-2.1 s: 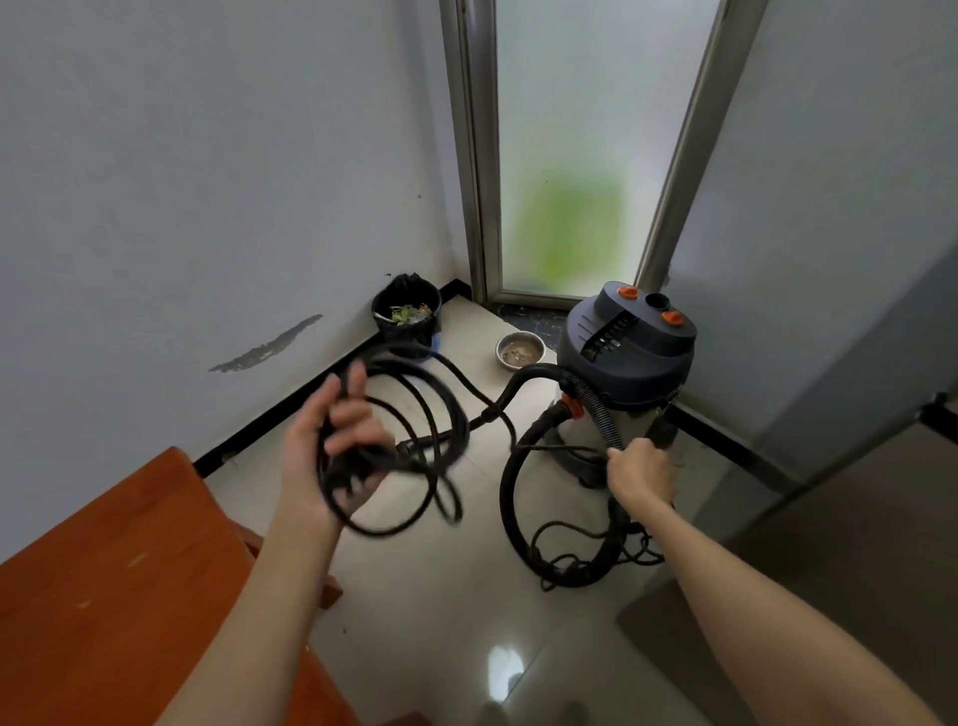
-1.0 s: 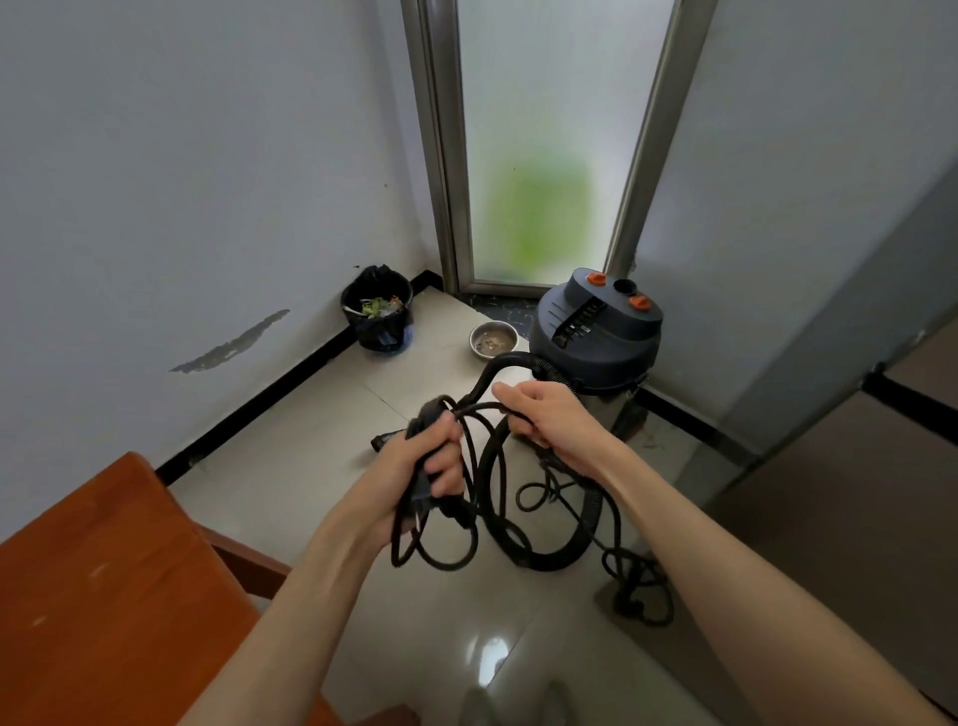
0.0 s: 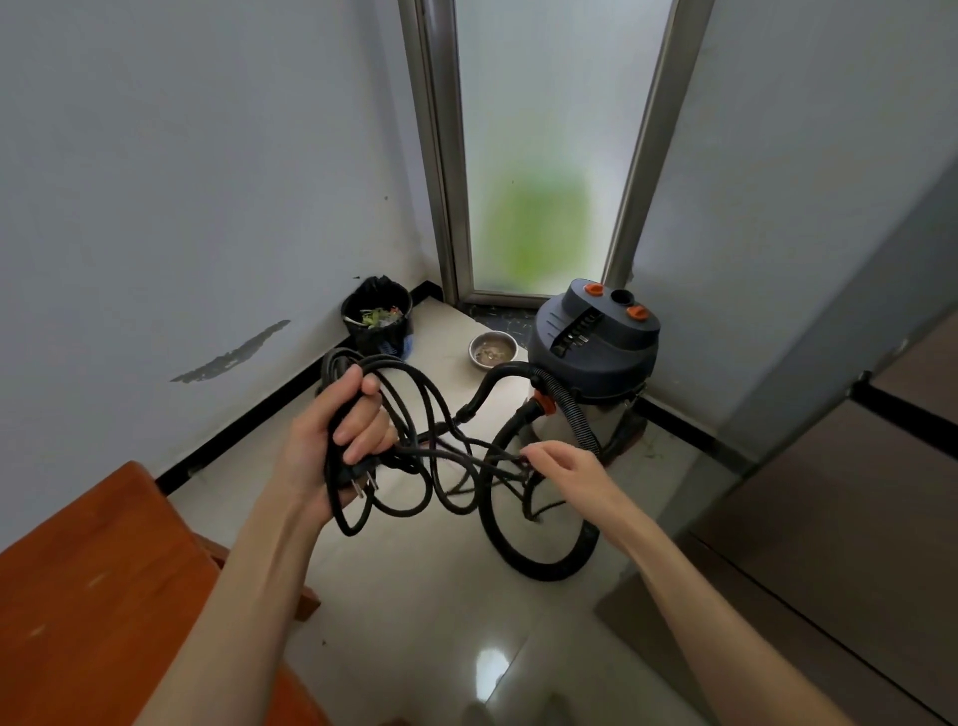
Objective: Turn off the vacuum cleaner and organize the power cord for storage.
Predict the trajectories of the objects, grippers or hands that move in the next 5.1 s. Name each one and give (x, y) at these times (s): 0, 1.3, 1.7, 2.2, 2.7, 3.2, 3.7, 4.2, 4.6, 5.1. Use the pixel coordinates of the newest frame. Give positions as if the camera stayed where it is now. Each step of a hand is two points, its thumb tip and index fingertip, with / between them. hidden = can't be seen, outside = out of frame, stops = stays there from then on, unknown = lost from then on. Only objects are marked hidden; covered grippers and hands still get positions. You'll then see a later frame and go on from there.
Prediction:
black power cord: (401, 442) (297, 426) (303, 423) (350, 397) (416, 416) (430, 441) (336, 451) (401, 437) (423, 480) (460, 484)
left hand: (364, 366)/(375, 389) (250, 344)/(267, 358) (248, 342)/(272, 356) (289, 328)/(297, 310) (451, 419)/(464, 421) (470, 446)/(456, 469) (298, 376)/(306, 400) (435, 447)/(431, 473) (448, 482)/(443, 500) (487, 508)/(480, 524)
right hand: (524, 444)/(510, 455) (605, 445)/(588, 453) (605, 473)/(602, 477) (536, 488)/(540, 498) (473, 415)/(474, 442) (525, 367)/(522, 395) (613, 419)/(609, 418) (527, 400)/(509, 391) (513, 455)/(490, 439) (477, 445)/(472, 495)

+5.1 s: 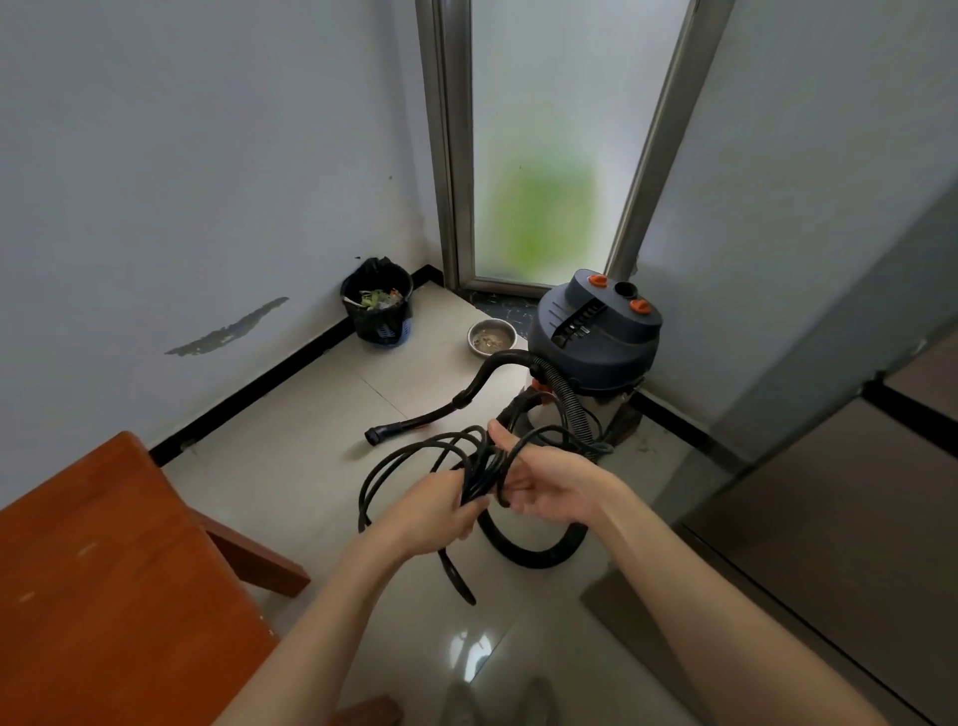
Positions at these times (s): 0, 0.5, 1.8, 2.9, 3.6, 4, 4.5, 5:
black power cord: (461, 467) (458, 462) (503, 484) (504, 398) (466, 395) (362, 310) (445, 412) (468, 467)
left hand: (488, 493)/(480, 508) (489, 515)/(484, 509) (415, 466)/(390, 481) (540, 430)/(508, 408) (438, 277)/(456, 288) (313, 206)/(332, 180) (489, 422)/(503, 442) (520, 413)/(505, 448)
right hand: (480, 429)/(472, 480) (480, 471)/(479, 463) (526, 472)/(518, 464) (505, 358)/(491, 361) (508, 425)/(506, 419) (544, 432)/(537, 449) (519, 402)/(536, 437) (495, 372)/(514, 407)

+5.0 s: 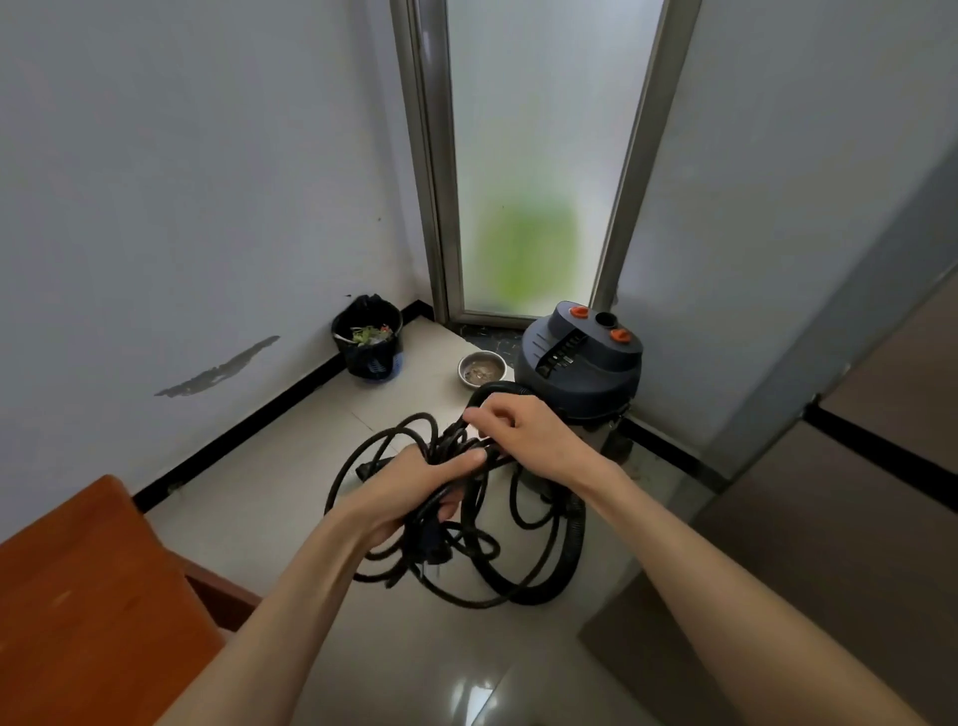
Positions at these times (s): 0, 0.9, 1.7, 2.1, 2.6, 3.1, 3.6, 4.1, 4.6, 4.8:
black power cord: (437, 501) (300, 406) (332, 442) (339, 452) (362, 454) (389, 483) (401, 519) (427, 505) (447, 458) (451, 463)
left hand: (485, 447)/(473, 481) (295, 334)/(301, 359) (365, 405)/(359, 449) (390, 426)/(347, 475) (390, 408)/(397, 447) (424, 464)/(399, 496) (421, 529)/(387, 534) (446, 453)/(445, 472) (385, 448)/(392, 466) (389, 467)/(398, 470)
right hand: (462, 407)/(483, 440) (458, 376)/(451, 388) (429, 390)/(424, 395) (429, 433)/(437, 415) (447, 422)/(448, 394) (438, 460)/(418, 407) (434, 519)/(380, 437) (459, 494)/(463, 472) (467, 442)/(481, 442) (481, 444)/(484, 449)

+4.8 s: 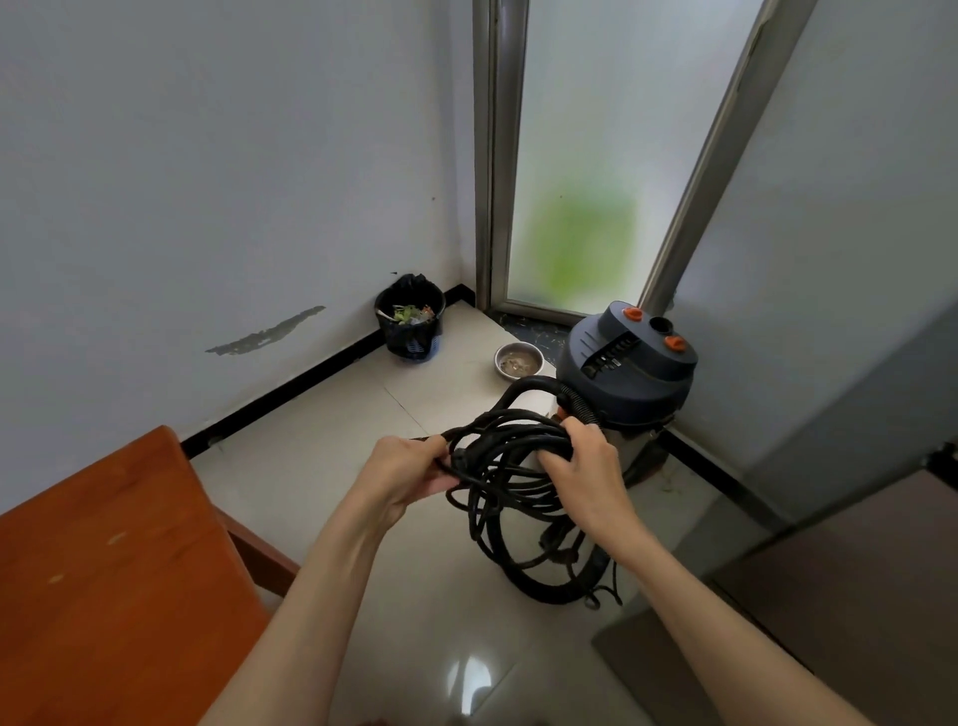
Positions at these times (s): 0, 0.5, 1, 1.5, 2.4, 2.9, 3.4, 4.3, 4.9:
black power cord: (509, 461) (572, 359) (521, 462) (511, 470) (379, 395) (403, 376) (511, 480) (485, 473) (475, 375)
left hand: (444, 457)/(455, 462) (448, 517)/(453, 518) (528, 453)/(517, 354) (519, 442)/(504, 448) (339, 348)/(341, 353) (430, 379)/(411, 382) (503, 432)/(527, 441) (521, 444)/(509, 458) (462, 316)/(466, 329)
right hand: (541, 445)/(543, 451) (613, 361)/(617, 360) (530, 426)/(525, 425) (509, 418)/(521, 417) (621, 432)/(620, 436) (507, 433)/(504, 433) (535, 384)/(528, 388) (541, 409)/(536, 432) (594, 419)/(584, 425)

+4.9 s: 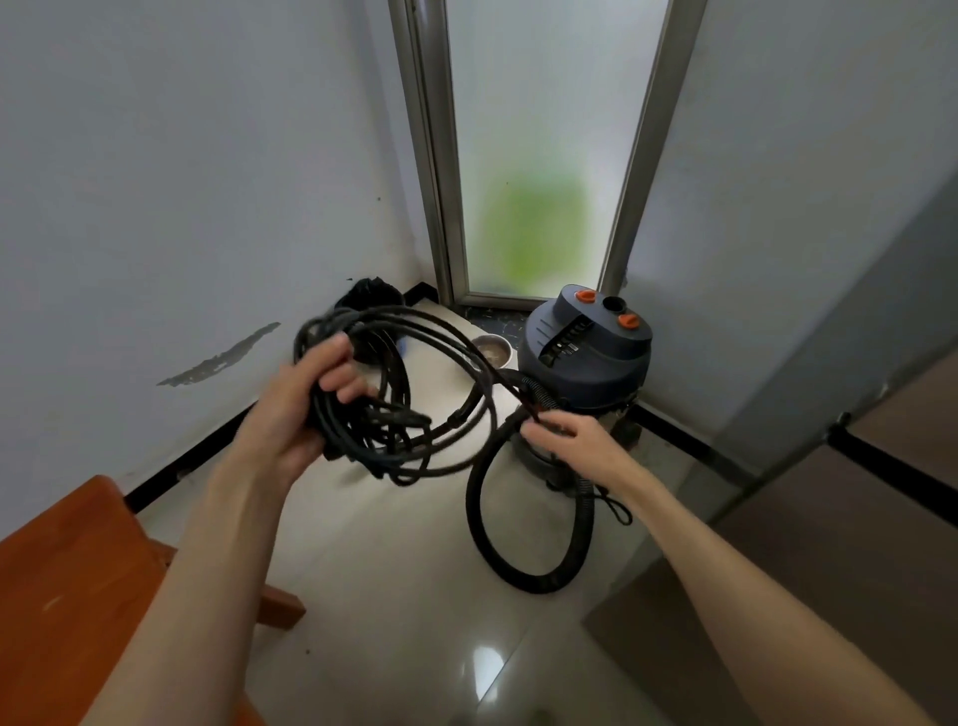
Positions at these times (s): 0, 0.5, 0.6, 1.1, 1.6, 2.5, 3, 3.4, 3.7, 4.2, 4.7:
black power cord: (386, 392) (413, 327) (430, 305) (485, 266) (539, 272) (502, 285) (537, 308) (549, 338) stops
left hand: (353, 336)/(352, 351) (377, 267)/(374, 281) (400, 257)/(396, 265) (522, 281)/(513, 292) (547, 265)/(533, 270) (498, 252)/(497, 260) (559, 313)/(556, 325) (563, 339)/(551, 357) (555, 345)/(542, 351) stops
right hand: (523, 419)/(518, 425) (581, 405)/(582, 415) (584, 367)/(587, 362) (504, 302)/(508, 306) (553, 262)/(561, 264) (618, 343)/(618, 349) (544, 349)/(543, 355) (561, 351)/(561, 349) (598, 350)/(595, 349) (600, 337)/(588, 331) (629, 325)/(616, 324)

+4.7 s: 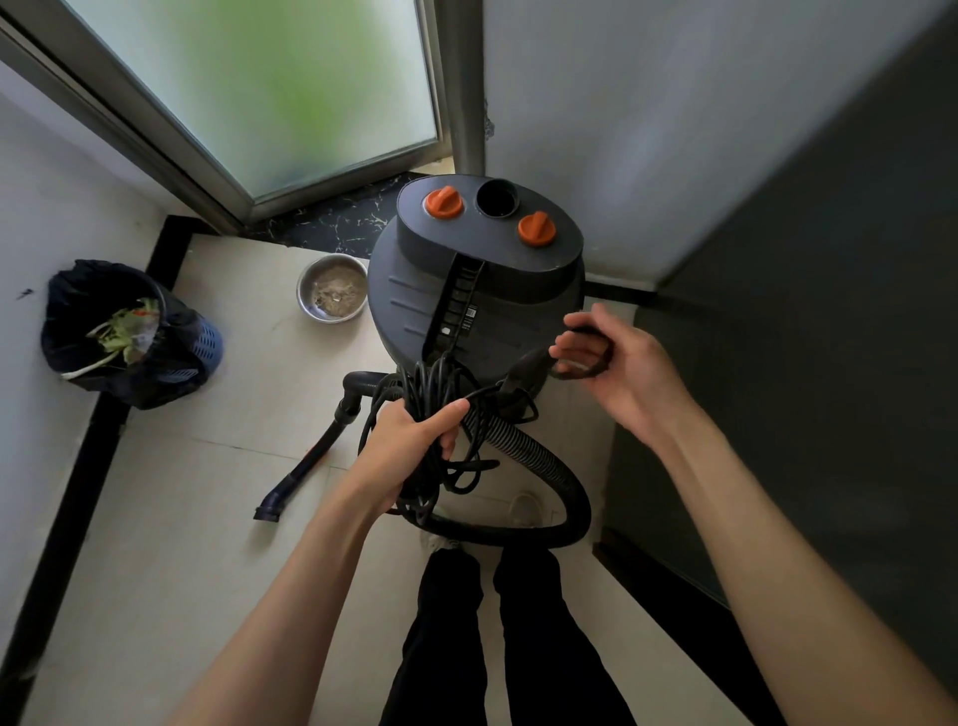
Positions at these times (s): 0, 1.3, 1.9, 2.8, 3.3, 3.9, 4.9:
black power cord: (434, 416) (420, 423) (416, 403) (454, 387) (443, 408) (466, 346) (459, 384)
left hand: (464, 399)/(444, 440) (481, 423)/(457, 468) (484, 432)/(471, 412) (417, 390)/(431, 394) (401, 389)/(404, 388) (459, 389)/(469, 382) (454, 409)/(466, 418)
right hand: (586, 309)/(562, 321) (497, 397)/(490, 389) (445, 405)/(473, 382) (450, 391)/(443, 381) (458, 411)/(482, 434) (479, 340)/(455, 396) (470, 416)/(456, 427)

